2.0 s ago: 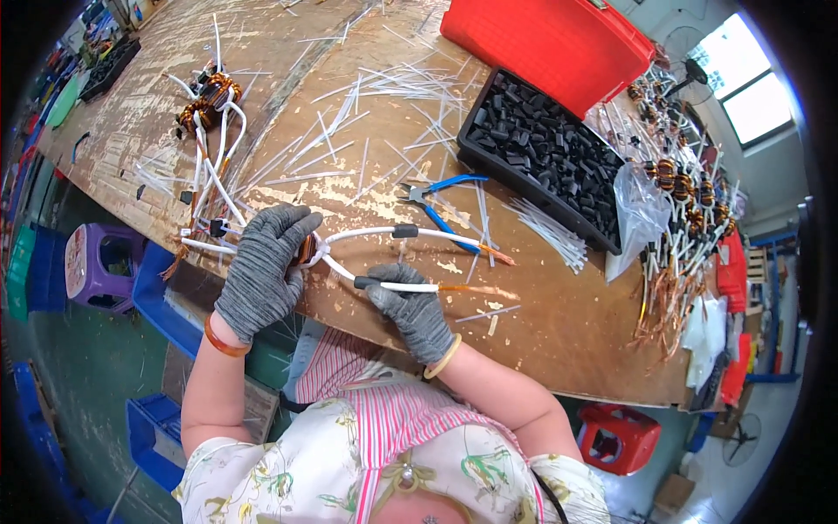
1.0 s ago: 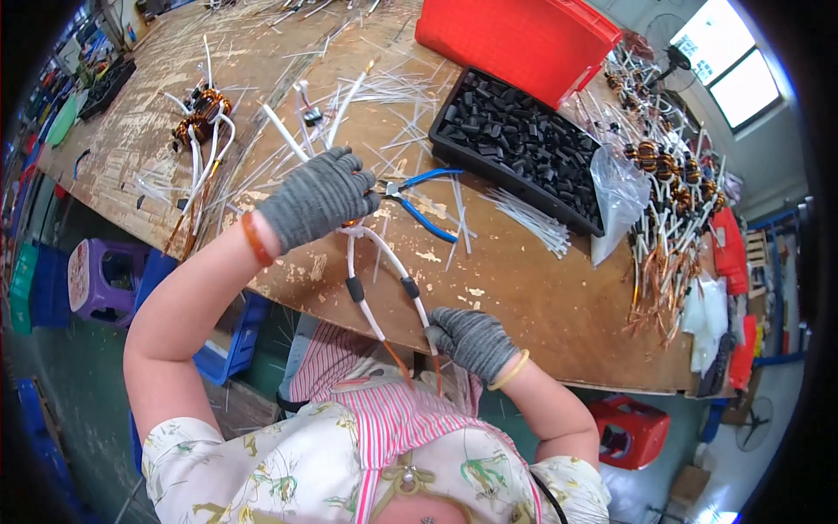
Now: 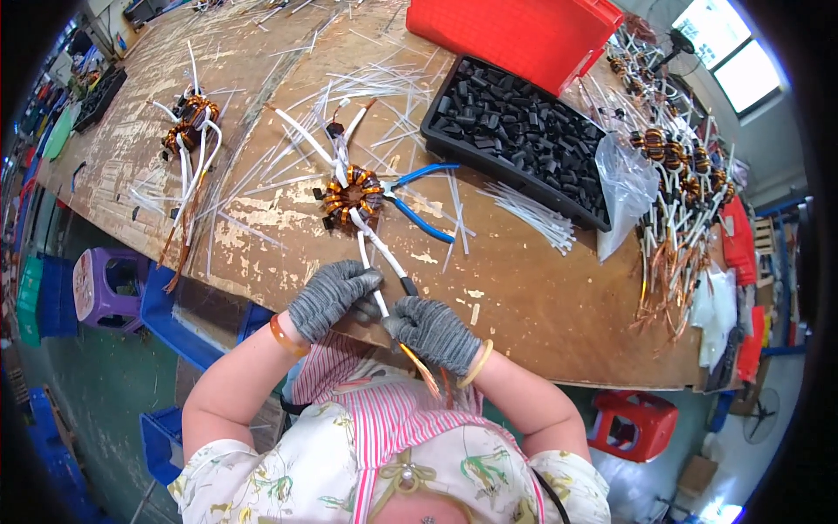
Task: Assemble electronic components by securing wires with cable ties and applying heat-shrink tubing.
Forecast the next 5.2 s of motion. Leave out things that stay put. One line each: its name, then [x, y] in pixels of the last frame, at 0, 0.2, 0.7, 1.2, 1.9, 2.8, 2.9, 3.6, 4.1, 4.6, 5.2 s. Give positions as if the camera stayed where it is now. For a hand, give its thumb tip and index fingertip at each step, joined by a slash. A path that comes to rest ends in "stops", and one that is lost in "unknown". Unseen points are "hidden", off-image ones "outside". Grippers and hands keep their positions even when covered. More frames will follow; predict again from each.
bunch of white cable ties: [532, 215] [532, 215] [530, 213] [537, 213] [594, 260] [595, 269] [595, 271] [547, 292] [542, 266] [561, 243] [467, 226]
left hand: [377, 275]/[380, 285] [379, 275]/[382, 286] [350, 266]/[354, 269] [346, 268]/[351, 267] [348, 269]/[353, 268] [349, 274]/[353, 273] [348, 274]/[352, 274] [349, 275]/[353, 275] [352, 276]/[358, 275] [349, 277]/[355, 276] [363, 287]/[357, 265]
right hand: [387, 325]/[392, 325] [399, 323]/[403, 319] [546, 233]/[550, 214] [543, 229]/[553, 216] [579, 261]/[581, 252] [582, 264]/[578, 255] [588, 263]/[583, 253] [544, 284]/[548, 269] [531, 264]/[528, 259] [543, 250]/[541, 239] [442, 231]/[440, 235]

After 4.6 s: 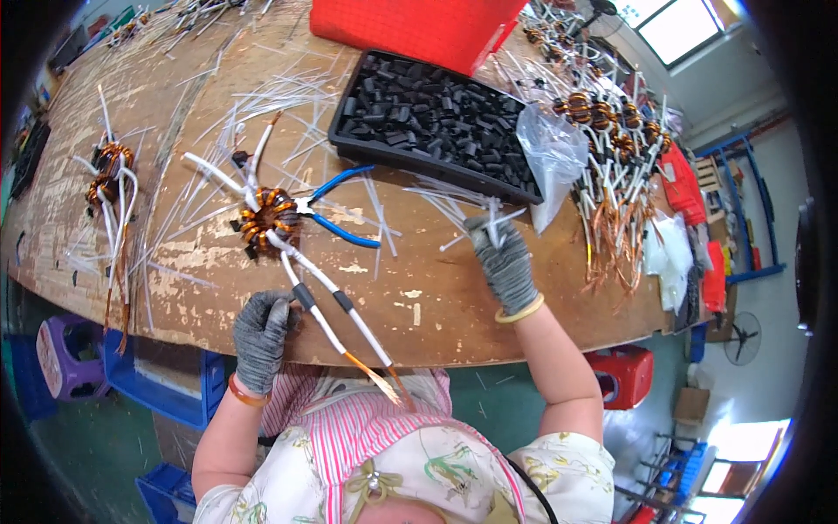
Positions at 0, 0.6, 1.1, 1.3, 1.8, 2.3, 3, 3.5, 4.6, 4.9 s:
bunch of white cable ties: [494, 225] [390, 228] [357, 245] [354, 245] [332, 243] [323, 260] [325, 277] [318, 281] [388, 273] [404, 259]
single white cable tie: hidden [342, 260] [309, 278] [302, 281] [288, 280] [291, 287] [283, 300] [283, 300] [252, 289] [252, 289]
left hand: [284, 303]/[290, 301] [299, 311]/[289, 290] [303, 308]/[298, 299] [297, 303]/[292, 296] [297, 303]/[292, 295] [299, 300]/[294, 290] [276, 319]/[277, 317] [275, 307]/[278, 301] [346, 327]/[344, 306] [321, 321]/[316, 302]
right hand: [475, 236]/[471, 225] [365, 238]/[365, 241] [332, 259]/[331, 260] [332, 263]/[329, 264] [308, 270]/[312, 260] [321, 282]/[321, 270] [324, 284]/[308, 275] [314, 292]/[312, 270] [409, 224]/[374, 235] [387, 246]/[373, 257]

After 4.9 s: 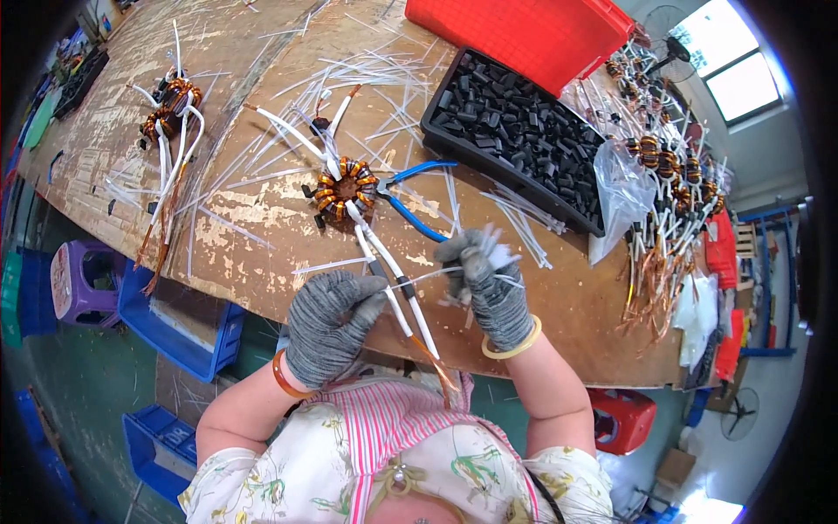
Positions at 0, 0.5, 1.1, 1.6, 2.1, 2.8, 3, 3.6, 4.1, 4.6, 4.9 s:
bunch of white cable ties: [482, 262] [456, 242] [455, 252] [419, 262] [412, 268] [426, 267] [400, 300] [500, 249] [494, 261] [485, 257] [485, 258]
single white cable tie: [422, 276] [400, 281] [400, 274] [371, 287] [385, 284] [372, 285] [369, 300] [321, 322] stops
left hand: [383, 306]/[382, 286] [378, 305]/[374, 285] [374, 310]/[369, 296] [370, 306]/[365, 292] [370, 303]/[366, 289] [371, 299]/[369, 285] [365, 319]/[361, 311] [375, 379]/[373, 354] [420, 301]/[417, 283] [420, 289]/[431, 277] [421, 290]/[438, 276]
right hand: [470, 246]/[448, 254] [430, 250]/[429, 266] [418, 269]/[410, 259] [396, 285]/[397, 272] [405, 283]/[404, 273] [390, 290]/[381, 279] [393, 298]/[379, 287] [534, 200]/[506, 182] [521, 219]/[489, 192] [514, 224]/[475, 200] [516, 221]/[476, 197]

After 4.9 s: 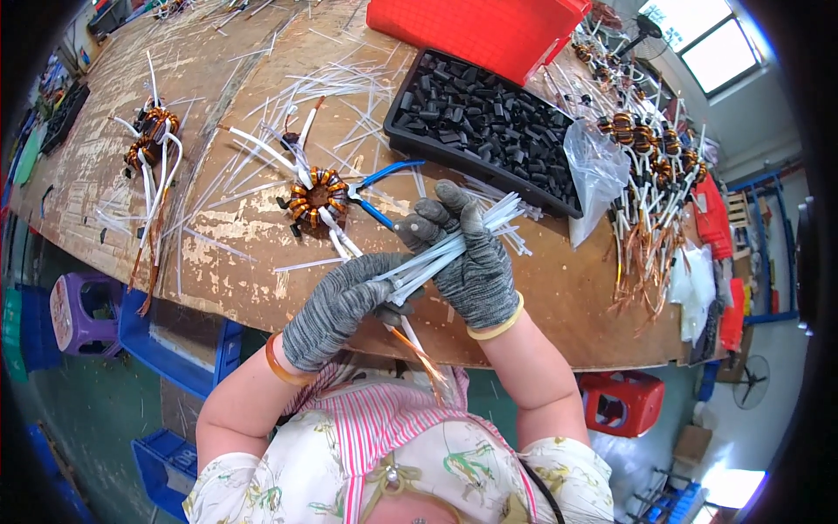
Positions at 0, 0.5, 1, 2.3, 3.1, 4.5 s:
copper toroidal coil with white leads: [317, 196] [317, 196] [317, 196] [285, 208] stops
bunch of white cable ties: [452, 248] [451, 245] [490, 248] [399, 304] [441, 234] [389, 231]
single white cable tie: [308, 265] [308, 265] [308, 265] [279, 302] hidden [292, 280]
left hand: [390, 285]/[410, 271] [408, 274]/[420, 265] [376, 324]/[379, 304] [299, 228]/[267, 184] [296, 286]/[289, 265] [324, 306]/[318, 294]
right hand: [478, 208]/[438, 190] [456, 226]/[409, 209] [513, 220]/[478, 234] [380, 324]/[376, 322] [448, 210]/[410, 210] [353, 261]/[345, 251]

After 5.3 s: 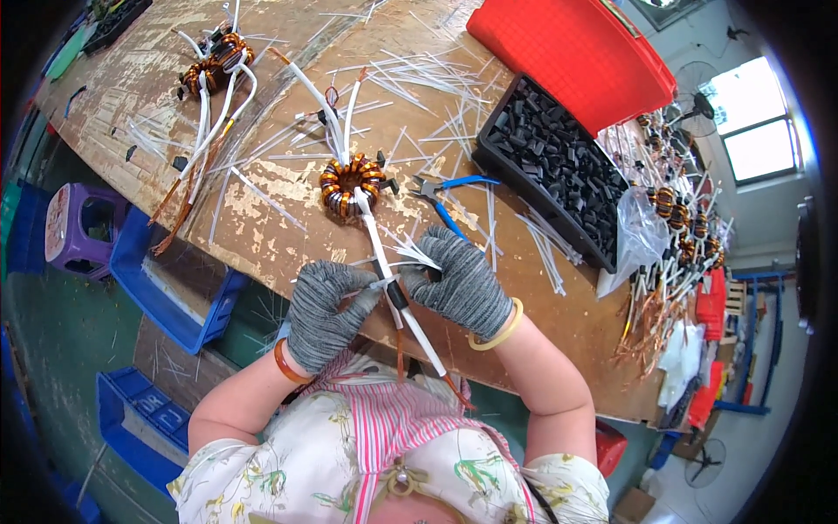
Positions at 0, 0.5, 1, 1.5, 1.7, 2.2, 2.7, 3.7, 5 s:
bunch of white cable ties: [420, 254] [422, 257] [434, 261] [430, 271] [412, 289] [493, 270] [493, 276] [470, 271] [435, 296]
single white cable tie: [393, 271] [378, 280] [366, 290] [367, 290] [351, 300] [344, 297] stops
left hand: [374, 296]/[373, 283] [377, 292]/[373, 280] [350, 311]/[348, 303] [355, 308]/[357, 301] [360, 311]/[359, 301] [418, 345]/[414, 308] [418, 336]/[416, 319] [397, 325]/[394, 309] [385, 328]/[387, 315]
right hand: [414, 275]/[417, 266] [394, 285]/[384, 268] [414, 285]/[405, 257] [405, 298]/[410, 274] [394, 312]/[392, 302] [502, 246]/[468, 244] [505, 253]/[460, 246] [441, 287]/[430, 295] [429, 311]/[428, 298]

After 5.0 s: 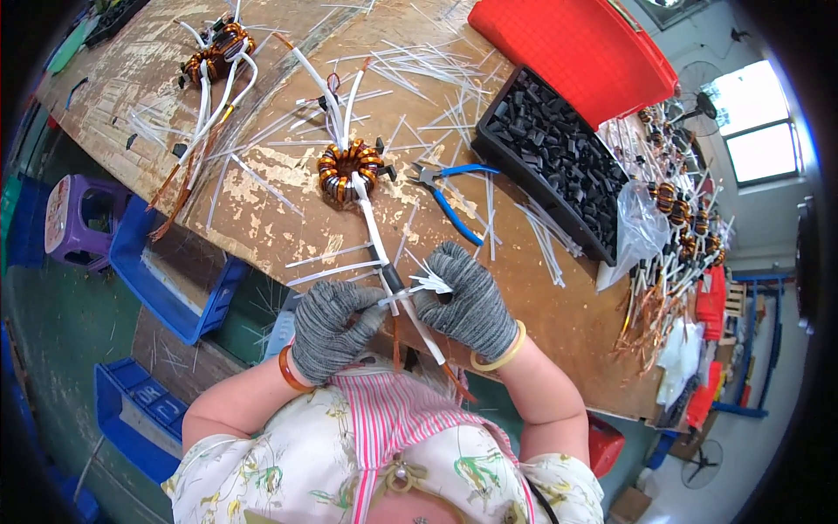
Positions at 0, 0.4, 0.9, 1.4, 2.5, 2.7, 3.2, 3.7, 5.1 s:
copper toroidal coil with white leads: [350, 170] [352, 169] [351, 170] [348, 171] [351, 172] [354, 171] [355, 168] [351, 168] [368, 137]
bunch of white cable ties: [432, 282] [411, 295] [423, 325] [430, 320] [437, 308] [422, 321] [543, 229] [539, 225] [553, 245]
single white cable tie: [399, 296] [395, 302] [395, 320] [375, 320] [351, 317] [342, 301] [353, 305] [359, 310] hidden
left hand: [381, 313]/[383, 300] [389, 316]/[393, 299] [378, 333]/[377, 318] [366, 334]/[367, 328] [390, 307]/[401, 307] [385, 303]/[395, 301] [352, 307]/[354, 297] [316, 195]/[343, 166] [376, 143]/[392, 146]
right hand: [426, 297]/[424, 283] [408, 308]/[405, 286] [406, 319]/[393, 296] [406, 318]/[412, 293] [407, 332]/[406, 334] [402, 335]/[402, 340] [534, 242]/[539, 228] [550, 235]/[552, 222] [591, 249]/[600, 238]

